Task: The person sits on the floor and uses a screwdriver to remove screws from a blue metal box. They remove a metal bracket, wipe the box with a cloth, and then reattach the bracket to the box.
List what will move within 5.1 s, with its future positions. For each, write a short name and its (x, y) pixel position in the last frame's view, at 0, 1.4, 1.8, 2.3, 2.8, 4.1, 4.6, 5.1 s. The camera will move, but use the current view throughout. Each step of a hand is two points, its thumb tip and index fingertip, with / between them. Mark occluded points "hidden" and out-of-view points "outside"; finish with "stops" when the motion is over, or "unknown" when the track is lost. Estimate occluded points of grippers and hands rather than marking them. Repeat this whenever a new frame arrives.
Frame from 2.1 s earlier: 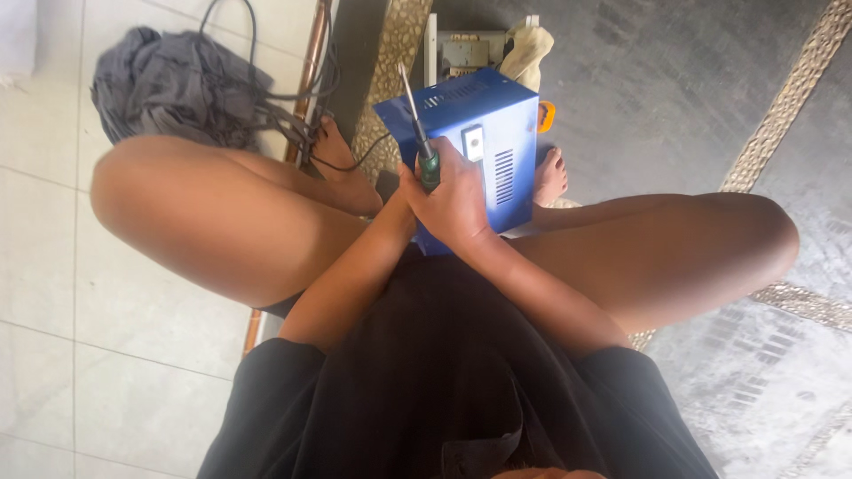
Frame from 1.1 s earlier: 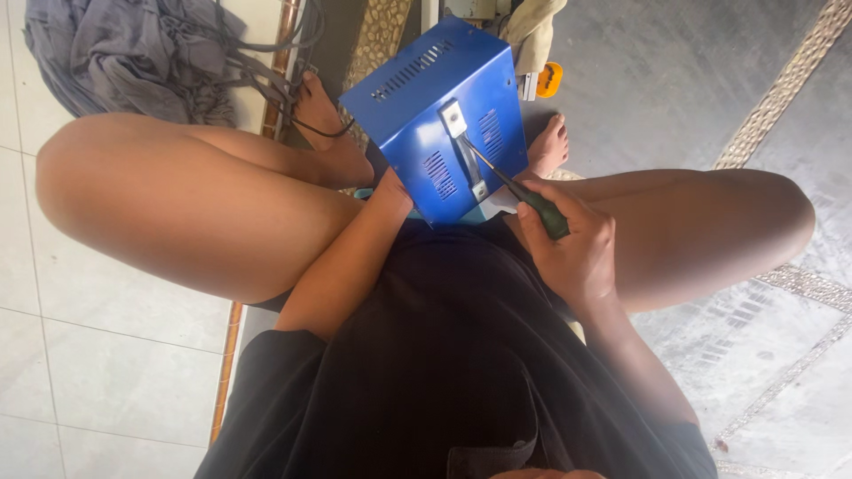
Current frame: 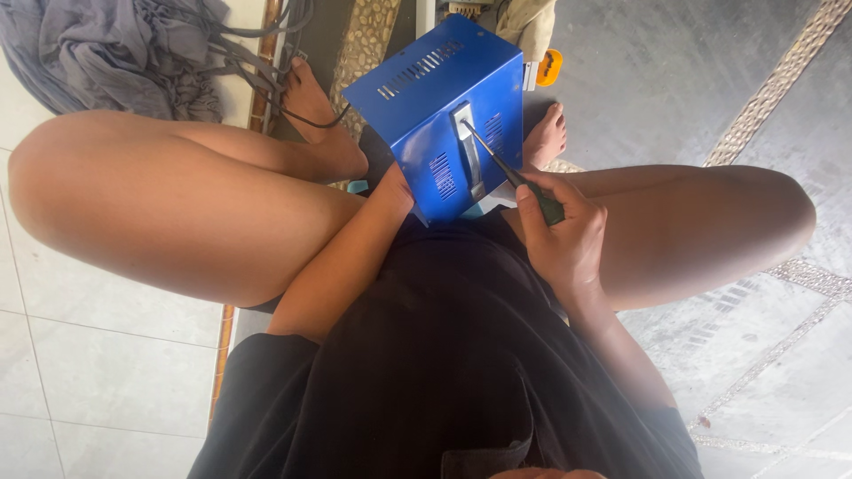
blue metal box cover with handle: (439, 114) (462, 127) (469, 126) (471, 124) (476, 127) (455, 117) outside outside
green-handled screwdriver: (520, 182) (527, 163) (543, 175) (548, 170) (553, 166) (536, 167) (439, 50) (410, 20)
left hand: (451, 121)/(466, 122) (468, 134)/(487, 139) (470, 134)/(490, 140) (472, 128)/(493, 136) (506, 109)/(548, 119) (468, 120)/(480, 130) outside outside
right hand: (521, 190)/(527, 175) (535, 191)/(570, 201) (550, 182)/(556, 181) (548, 181)/(587, 153) (557, 169)/(573, 162) (539, 169)/(547, 158) (441, 70)/(447, 39) (412, 32)/(423, 21)

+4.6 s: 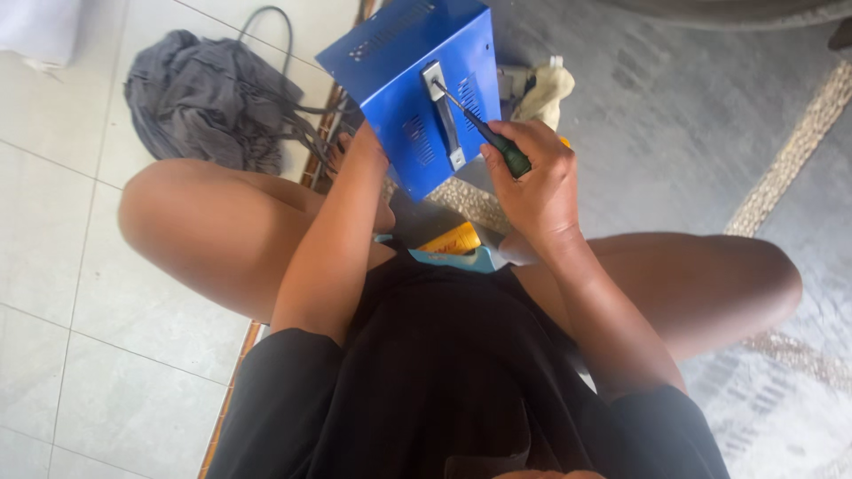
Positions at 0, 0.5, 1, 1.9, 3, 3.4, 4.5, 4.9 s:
blue metal box cover with handle: (415, 87) (407, 55) (420, 53) (423, 53) (431, 44) (428, 45) (417, 22) (379, 42)
green-handled screwdriver: (489, 134) (466, 114) (473, 119) (477, 122) (481, 115) (481, 118) (475, 119) (433, 97)
left hand: (416, 90)/(429, 93) (407, 72)/(416, 72) (417, 74)/(424, 75) (426, 79)/(432, 81) (427, 77)/(428, 79) (424, 71)/(427, 76) (423, 54)/(427, 64) (379, 62)/(385, 62)
right hand: (488, 149)/(495, 127) (467, 122)/(476, 115) (473, 127)/(478, 130) (482, 129)/(480, 131) (481, 127)/(489, 119) (480, 133)/(493, 120) (472, 129)/(482, 119) (439, 115)/(444, 99)

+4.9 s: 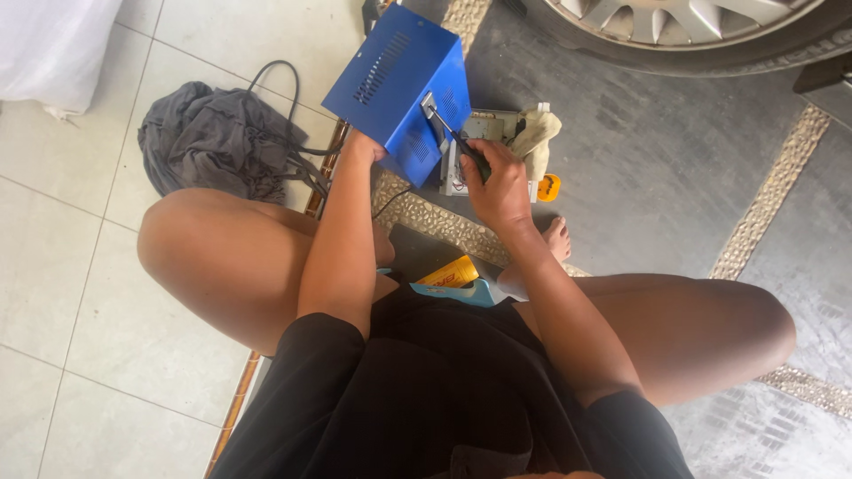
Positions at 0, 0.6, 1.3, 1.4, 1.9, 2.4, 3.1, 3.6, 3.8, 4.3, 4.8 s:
blue metal box cover with handle: (402, 93) (378, 137) (367, 142) (366, 142) (367, 144) (369, 144) (370, 144) (371, 144) (372, 143) stops
green-handled screwdriver: (461, 142) (435, 154) (426, 148) (426, 148) (426, 151) (428, 152) (430, 149) (432, 149) (438, 151) stops
left hand: (401, 110)/(406, 110) (383, 139)/(388, 139) (376, 151)/(378, 147) (380, 153)/(380, 148) (373, 139)/(378, 139) (374, 138)/(378, 139) (372, 136)/(377, 139) (379, 136)/(368, 140) (387, 146)/(372, 145) (384, 141)/(373, 141) (389, 144)/(382, 139)
right hand: (465, 158)/(470, 144) (441, 160)/(438, 150) (432, 158)/(430, 144) (429, 157)/(433, 134) (425, 160)/(432, 147) (424, 156)/(439, 137) (427, 160)/(433, 145) (432, 150)/(443, 139) (446, 147)/(450, 153) (442, 154)/(445, 156) (451, 150)/(454, 147)

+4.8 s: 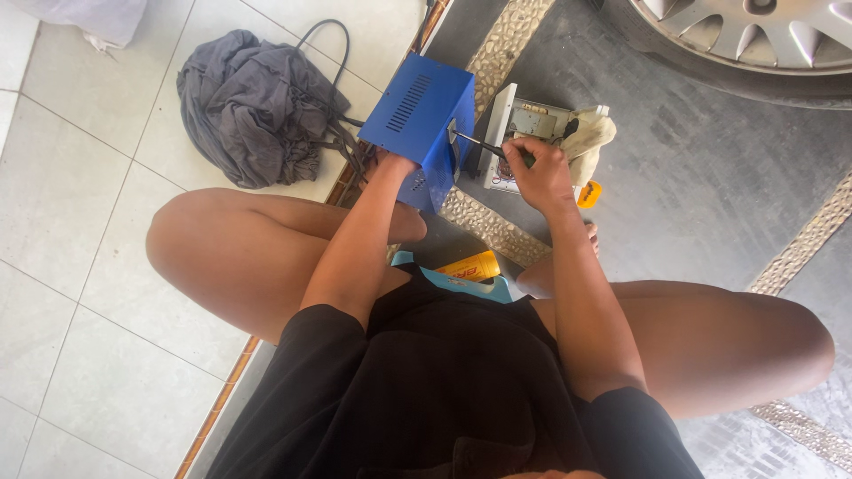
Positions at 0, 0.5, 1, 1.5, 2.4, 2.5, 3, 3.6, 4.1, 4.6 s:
blue metal box cover with handle: (421, 125) (433, 127) (461, 115) (446, 111) (450, 117) (448, 117) (454, 132) (443, 133) (431, 135) (433, 134)
green-handled screwdriver: (497, 149) (508, 159) (536, 168) (524, 160) (516, 138) (509, 141) (499, 150) (484, 147) (462, 152) (457, 154)
left hand: (432, 128)/(425, 121) (456, 131)/(456, 127) (479, 135)/(479, 136) (464, 124)/(464, 127) (467, 132)/(468, 132) (460, 137)/(461, 138) (427, 169)/(422, 177) (448, 133)/(446, 132) (423, 130)/(423, 131) (422, 130)/(422, 129)
right hand: (506, 150)/(509, 148) (522, 158)/(515, 172) (543, 171)/(540, 173) (523, 172)/(527, 159) (483, 146)/(498, 145) (484, 147)/(495, 141) (484, 151)/(494, 155) (460, 155)/(476, 149) (441, 155)/(462, 156) (443, 155)/(459, 155)

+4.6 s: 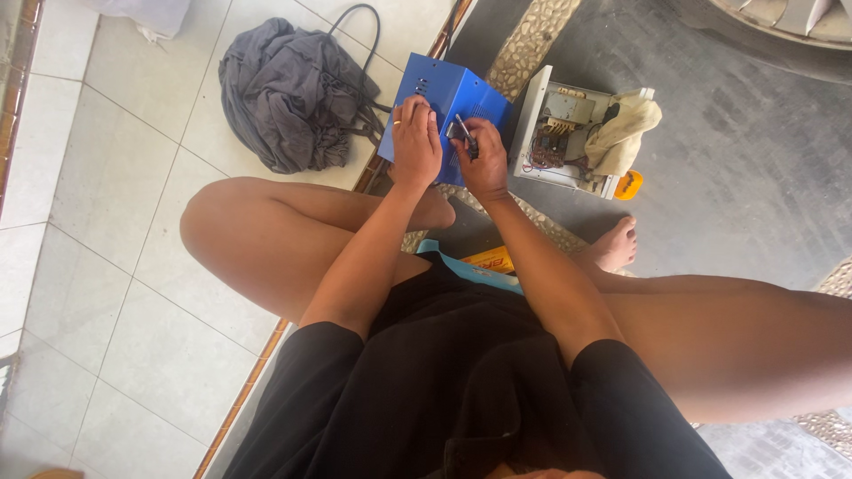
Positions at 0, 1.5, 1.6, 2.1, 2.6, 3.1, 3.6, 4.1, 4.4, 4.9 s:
blue metal box cover with handle: (443, 117) (439, 118) (438, 118) (437, 118) (437, 120) (438, 118) (438, 118) (438, 117) (437, 119) (421, 114)
green-handled screwdriver: (469, 138) (486, 127) (487, 126) (491, 133) (491, 137) (482, 140) (484, 134) (483, 136) (517, 134) (506, 151)
left hand: (431, 114)/(432, 113) (428, 112)/(428, 114) (428, 113)/(428, 114) (427, 113)/(426, 115) (427, 113)/(425, 115) (428, 113)/(426, 115) (427, 113)/(427, 115) (444, 119)/(439, 116) (415, 101)/(413, 101) (369, 97)/(370, 95)
right hand: (454, 139)/(471, 139) (461, 132)/(469, 130) (462, 133)/(469, 131) (468, 137)/(477, 138) (470, 140)/(476, 139) (462, 143)/(475, 145) (456, 151)/(467, 134) (463, 149)/(474, 131) (521, 142)/(513, 153) (503, 158)/(503, 159)

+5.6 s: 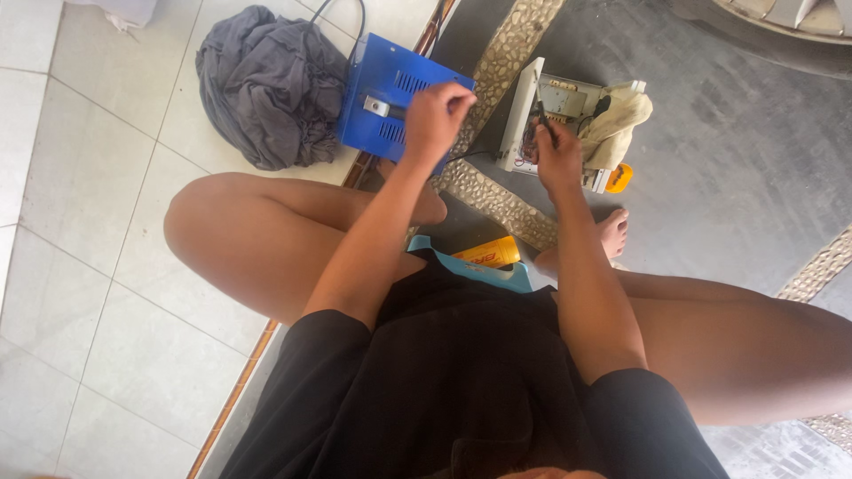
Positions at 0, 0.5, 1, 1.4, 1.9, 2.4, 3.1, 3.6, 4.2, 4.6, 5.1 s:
green-handled screwdriver: (543, 117) (606, 122) (580, 123) (594, 107) (550, 22) outside (470, 61) (480, 147) (483, 151) (486, 148) (486, 142)
left hand: (470, 95)/(466, 94) (520, 120)/(522, 120) (523, 129)/(527, 129) (512, 119)/(517, 117) (472, 86)/(473, 84) (452, 47)/(454, 47) (388, 79)/(385, 76) (442, 163)/(420, 184) (431, 147)/(424, 150) (419, 141)/(426, 132) (419, 145)/(427, 142)
right hand: (538, 128)/(531, 124) (566, 132)/(586, 135) (533, 134)/(556, 132) (552, 116)/(574, 122) (523, 36)/(540, 37) outside (467, 69)/(470, 54) (470, 139)/(481, 135) stops

